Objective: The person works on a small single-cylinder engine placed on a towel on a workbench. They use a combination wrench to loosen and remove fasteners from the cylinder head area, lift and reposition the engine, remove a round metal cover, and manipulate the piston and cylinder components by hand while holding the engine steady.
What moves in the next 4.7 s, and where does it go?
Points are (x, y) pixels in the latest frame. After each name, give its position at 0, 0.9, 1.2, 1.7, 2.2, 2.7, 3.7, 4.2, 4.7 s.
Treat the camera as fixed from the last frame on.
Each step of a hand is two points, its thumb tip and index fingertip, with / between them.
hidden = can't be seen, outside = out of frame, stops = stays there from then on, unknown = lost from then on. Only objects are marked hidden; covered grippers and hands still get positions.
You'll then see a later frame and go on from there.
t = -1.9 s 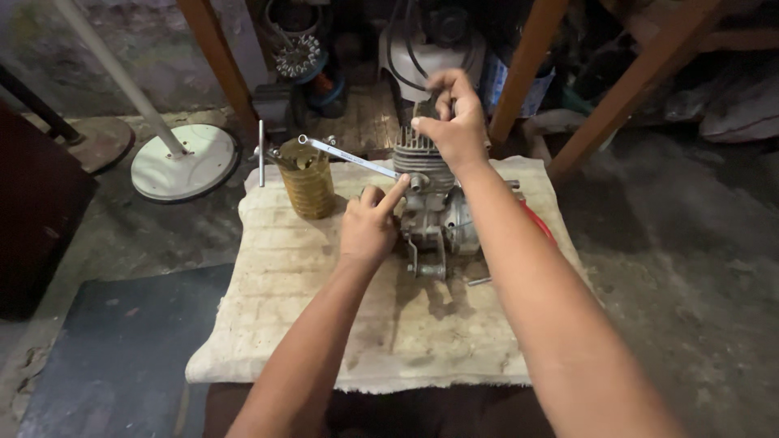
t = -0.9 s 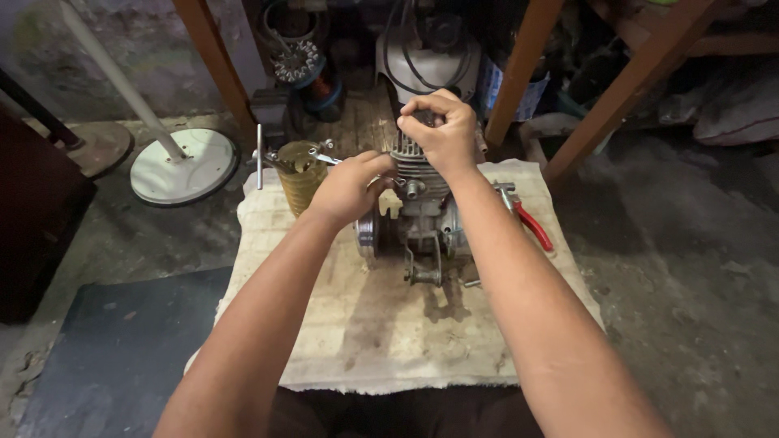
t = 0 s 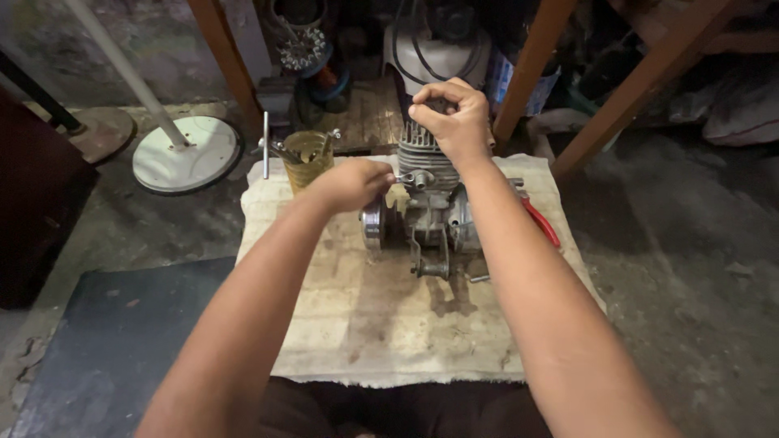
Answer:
silver ring wrench: (380, 179) (374, 171) (375, 181) (378, 188) (347, 202) (328, 205) (364, 183) (368, 168) (368, 177)
left hand: (395, 179)/(388, 183) (395, 175)/(392, 172) (393, 180)/(389, 181) (388, 181)/(391, 175) (341, 205)/(363, 181) (327, 219)/(330, 216) (366, 183)/(355, 186) (370, 170)/(361, 166) (370, 174)/(367, 172)

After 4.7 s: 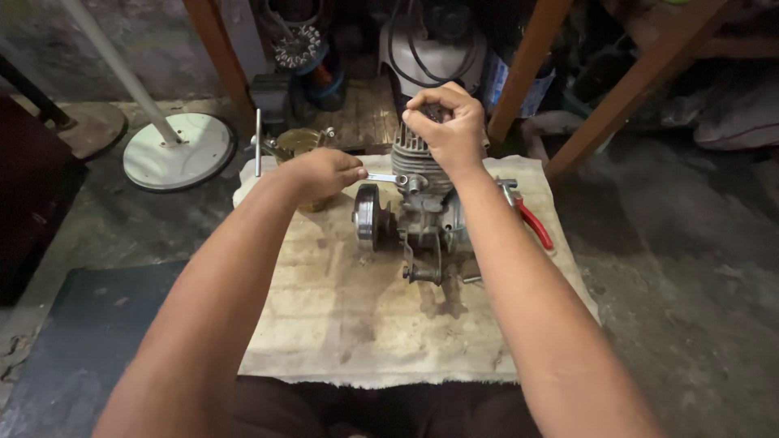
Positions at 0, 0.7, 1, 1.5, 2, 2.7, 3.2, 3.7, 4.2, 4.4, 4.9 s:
silver ring wrench: (363, 176) (363, 184) (364, 187) (363, 188) (296, 175) (293, 163) (298, 164) (353, 168) (370, 168) (381, 162) (382, 201)
left hand: (364, 174)/(361, 172) (375, 181)/(370, 188) (376, 182)/(371, 193) (380, 182)/(370, 196) (303, 175)/(306, 163) (302, 157)/(303, 155) (326, 174)/(306, 145) (377, 178)/(372, 175) (375, 170)/(372, 172) (377, 160)/(388, 156) (385, 196)/(383, 205)
right hand: (408, 115)/(412, 109) (408, 113)/(411, 108) (407, 115)/(411, 109) (409, 116)/(413, 112) (409, 117)/(412, 113) (409, 117)/(412, 113) (408, 119)/(412, 115) (408, 113)/(415, 107) (436, 84)/(439, 111) stops

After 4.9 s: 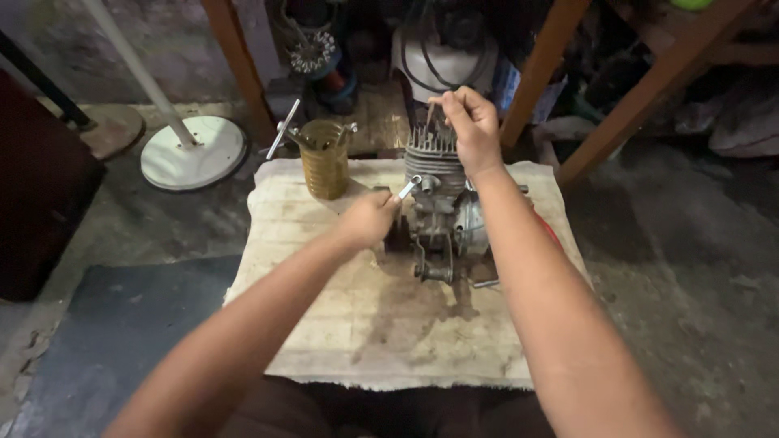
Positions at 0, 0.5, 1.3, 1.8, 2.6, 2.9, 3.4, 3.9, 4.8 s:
silver ring wrench: (392, 204) (364, 191) (400, 190) (401, 191) (397, 190) (376, 191) (372, 208) (379, 198) (374, 196)
left hand: (395, 199)/(393, 208) (393, 181)/(377, 192) (413, 198)/(411, 176) (411, 199)/(409, 177) (407, 190)/(410, 177) (395, 192)/(396, 172) (392, 204)/(394, 188) (395, 208)/(383, 181) (391, 206)/(377, 178)
right hand: (446, 92)/(452, 120) (442, 97)/(453, 123) (437, 98)/(452, 122) (437, 100)/(455, 124) (435, 102)/(452, 124) (430, 112)/(444, 116) (418, 173)/(427, 170) (413, 181)/(416, 180) (410, 185)/(413, 179)

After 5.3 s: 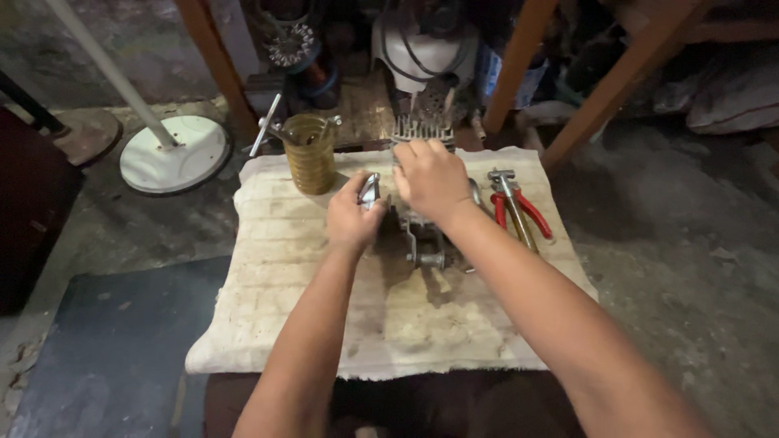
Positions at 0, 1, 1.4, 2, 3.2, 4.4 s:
right hand: (396, 172)/(399, 159) (396, 171)/(408, 149) (399, 173)/(409, 154) (398, 172)/(411, 150) (438, 145)/(434, 139) (361, 204)/(378, 181)

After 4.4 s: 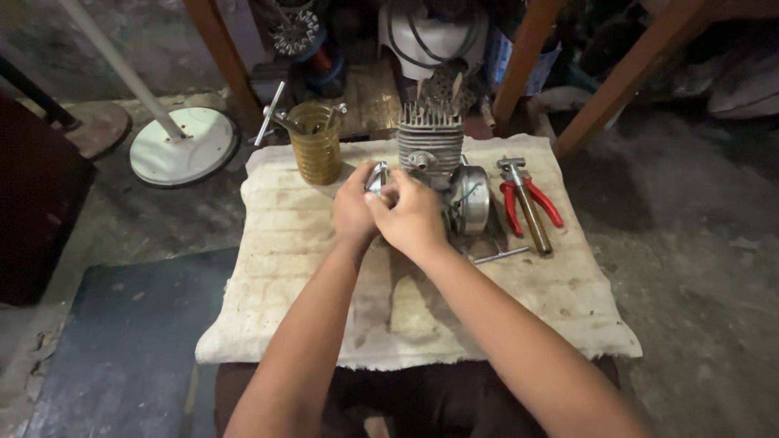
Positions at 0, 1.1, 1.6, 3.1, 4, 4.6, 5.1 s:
silver ring wrench: (375, 178) (472, 168) (474, 189) (467, 105) (478, 174) (475, 174) (486, 159)
left hand: (386, 189)/(373, 164) (390, 206)/(379, 171) (391, 195)/(380, 162) (420, 189)/(390, 116) (438, 179)/(413, 110) (429, 178)/(412, 111) (431, 176)/(413, 111)
right hand: (368, 194)/(385, 170) (442, 147)/(444, 163) (426, 134)/(431, 157) (445, 89)/(446, 81) (451, 156)/(452, 170) (444, 169)/(445, 179) (435, 167)/(441, 146)

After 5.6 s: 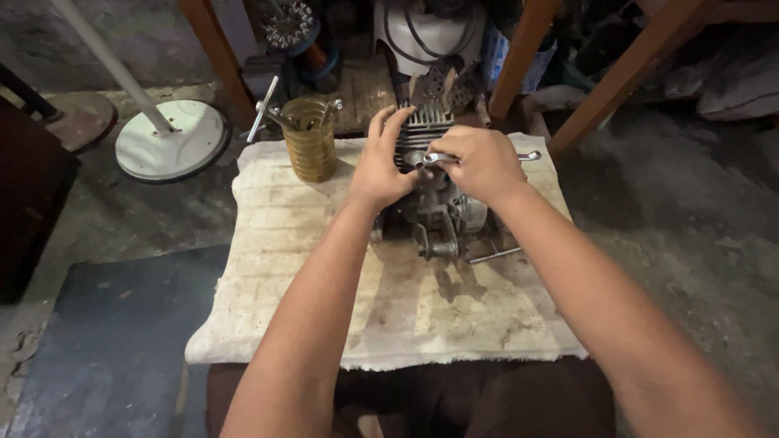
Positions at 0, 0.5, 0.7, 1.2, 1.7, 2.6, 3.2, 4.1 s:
silver ring wrench: (483, 157) (476, 152) (483, 154) (467, 144) (466, 140) (465, 142) (461, 142) (469, 166)
right hand: (442, 164)/(432, 150) (431, 167)/(447, 106) (431, 163)/(439, 113) (433, 158)/(438, 113) (432, 161)/(441, 119) (431, 166)/(440, 117) (424, 164)/(435, 117) (426, 164)/(425, 152)

